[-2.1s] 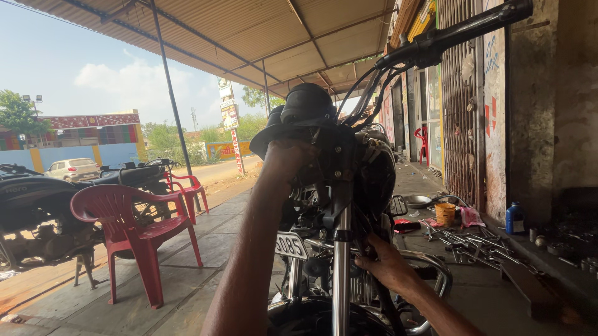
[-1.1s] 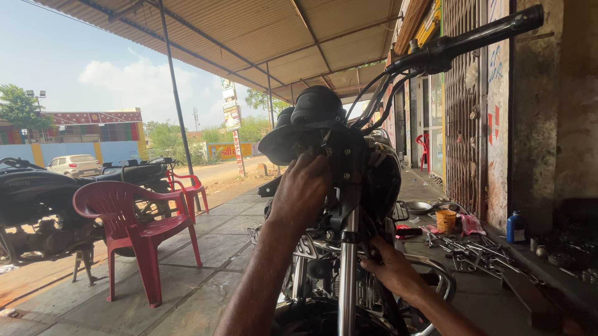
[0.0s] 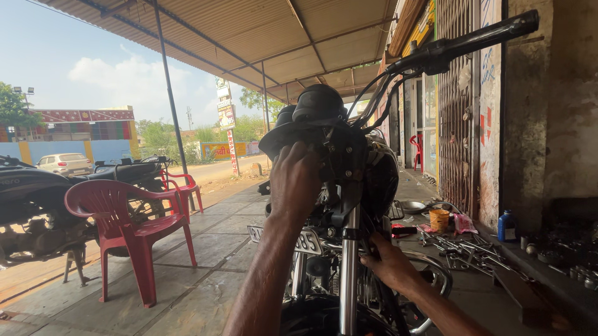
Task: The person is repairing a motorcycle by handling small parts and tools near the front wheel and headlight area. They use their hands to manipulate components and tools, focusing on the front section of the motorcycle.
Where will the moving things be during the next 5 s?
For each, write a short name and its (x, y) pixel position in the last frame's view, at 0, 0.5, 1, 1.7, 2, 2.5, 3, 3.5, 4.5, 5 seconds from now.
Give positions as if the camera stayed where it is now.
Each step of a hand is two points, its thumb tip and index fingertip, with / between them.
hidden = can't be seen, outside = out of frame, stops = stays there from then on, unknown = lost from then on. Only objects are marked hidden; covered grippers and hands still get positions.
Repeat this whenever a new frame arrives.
wiring harness bundle with connectors: hidden hidden (304, 192) (299, 195) (294, 195) (293, 198) (287, 199) (281, 197) (279, 203) (288, 204)
left hand: (317, 164)/(317, 158) (334, 167)/(327, 166) (311, 203)/(315, 207) (304, 214)/(300, 200) (287, 216)/(293, 213) (290, 218)/(289, 225) (279, 218)/(278, 225) (261, 220)/(267, 225) (257, 222)/(260, 231) (289, 225)/(285, 227)
right hand: (361, 260)/(362, 248) (361, 259)/(362, 249) (358, 259)/(360, 246) (306, 197)/(305, 207) (312, 191)/(310, 197) (313, 180)/(311, 191) (324, 165)/(326, 179) (312, 168)/(313, 176) (333, 169)/(334, 170) (367, 296)/(366, 295)

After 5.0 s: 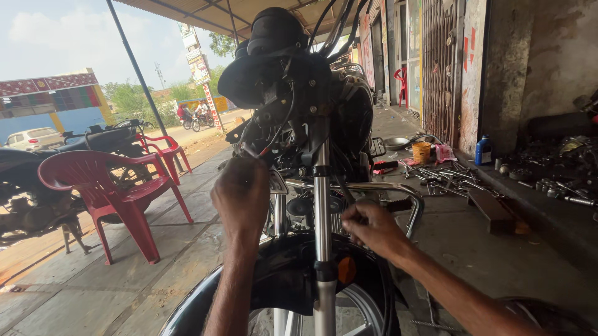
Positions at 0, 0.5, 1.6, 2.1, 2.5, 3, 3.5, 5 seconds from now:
wiring harness bundle with connectors: (254, 145) (251, 133) (258, 127) (248, 130) (243, 122) (245, 124) (243, 125) (246, 120)
left hand: (257, 166)/(254, 169) (260, 135)/(239, 134) (273, 151)/(278, 139) (276, 149)/(279, 139) (278, 143)/(276, 141) (274, 141)/(280, 146) (263, 131)/(279, 140) (272, 132)/(273, 130)
right hand: (345, 225)/(344, 225) (349, 237)/(351, 226) (322, 165)/(300, 154) (319, 160)/(301, 154) (318, 162)/(305, 164) (322, 165)/(308, 169) stops

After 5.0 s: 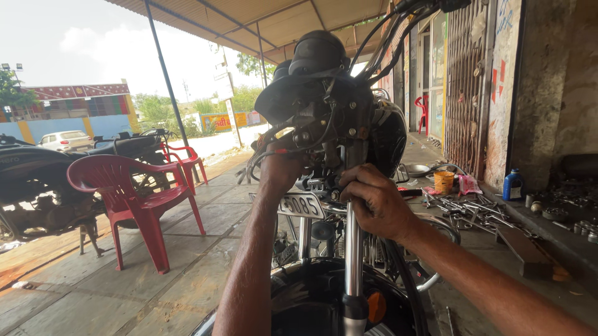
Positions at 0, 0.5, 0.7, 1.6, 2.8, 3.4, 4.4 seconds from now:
motorcycle handlebar and fork assembly with gauges: (329, 103) (329, 106) (330, 105) (346, 103) (348, 93) stops
wiring harness bundle with connectors: (278, 142) (287, 154) (290, 155) (341, 145) (354, 140) (359, 140) (356, 135)
left hand: (304, 156)/(305, 153) (328, 178)/(331, 165) (339, 183)/(339, 162) (381, 175)/(377, 174) (354, 74)/(341, 51) (348, 80)/(342, 58) (346, 110)/(345, 114)
right hand: (358, 199)/(346, 202) (357, 195)/(337, 176) (356, 189)/(342, 174) (384, 169)/(383, 163) (371, 104)/(364, 85) (381, 103)/(373, 101) (406, 100)/(394, 100)

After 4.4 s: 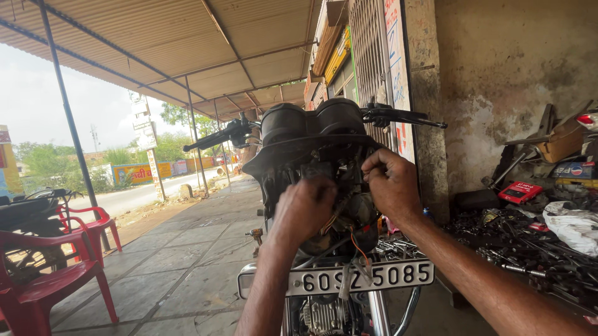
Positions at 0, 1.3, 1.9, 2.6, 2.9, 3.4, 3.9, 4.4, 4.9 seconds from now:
wiring harness bundle with connectors: (344, 210) (361, 225) (348, 215) stops
left hand: (330, 185)/(327, 187) (345, 199)/(330, 210) (298, 189)/(277, 189) (309, 213)/(290, 184) (286, 193)/(279, 175) (286, 193)/(282, 188) (280, 209)/(283, 198) (274, 207)/(287, 198) (277, 203)/(285, 195)
right hand: (376, 171)/(366, 171) (380, 168)/(368, 172) (377, 167)/(365, 172) (377, 170)/(367, 176) (375, 171)/(365, 173) (373, 171)/(365, 176) (368, 182)/(348, 179) (327, 201)/(333, 189) (320, 197)/(345, 182)

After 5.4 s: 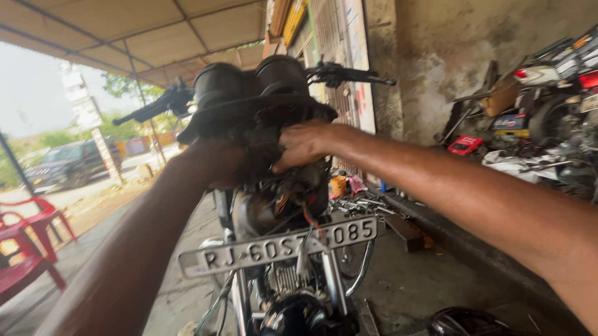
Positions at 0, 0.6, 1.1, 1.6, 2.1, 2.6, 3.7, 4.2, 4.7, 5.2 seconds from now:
motorcycle handlebar and fork assembly with gauges: (260, 129) (259, 132) (261, 125) (257, 123) (258, 125) (260, 123) (266, 124) (268, 142) (276, 137) (276, 136)
wiring harness bundle with connectors: (294, 189) (294, 189) (294, 189) (294, 189) (294, 189) (294, 189) (294, 189) (296, 198) (302, 176) (297, 155)
left hand: (231, 184)/(233, 172) (232, 187)/(231, 176) (237, 185)/(238, 173) (233, 179)/(234, 173) (240, 191)/(238, 170) (242, 189)/(234, 171) (245, 182)/(244, 168) (283, 169)/(279, 165) (298, 201)/(287, 183) (280, 135)/(270, 119)
right hand: (278, 172)/(294, 160) (270, 177)/(294, 157) (277, 177)/(298, 153) (276, 176)/(294, 153) (270, 178)/(303, 153) (278, 178)/(301, 155) (290, 171)/(292, 154) (283, 177)/(284, 166) (314, 181)/(290, 160) (302, 125)/(302, 133)

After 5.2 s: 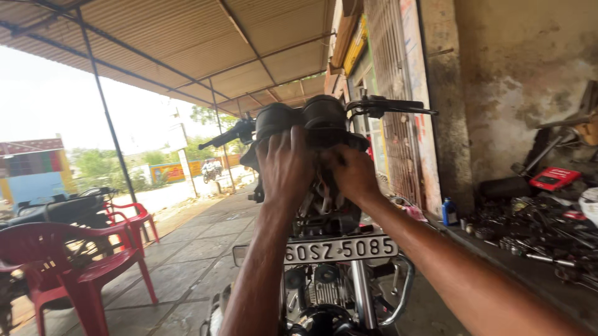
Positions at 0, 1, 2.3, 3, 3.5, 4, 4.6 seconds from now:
wiring harness bundle with connectors: (322, 170) (314, 167) (305, 156) (309, 151) (310, 164) (317, 158) (301, 167)
left hand: (307, 153)/(300, 140) (302, 163)/(287, 140) (292, 154)/(262, 120) (302, 163)/(279, 127) (298, 161)/(280, 129) (296, 145)/(280, 133) (297, 173)/(268, 132)
right hand: (329, 146)/(330, 153) (314, 159)/(322, 152) (315, 156)/(325, 156) (320, 161)/(331, 162) (308, 165)/(311, 160) (310, 169)/(316, 171) (306, 163)/(305, 139)

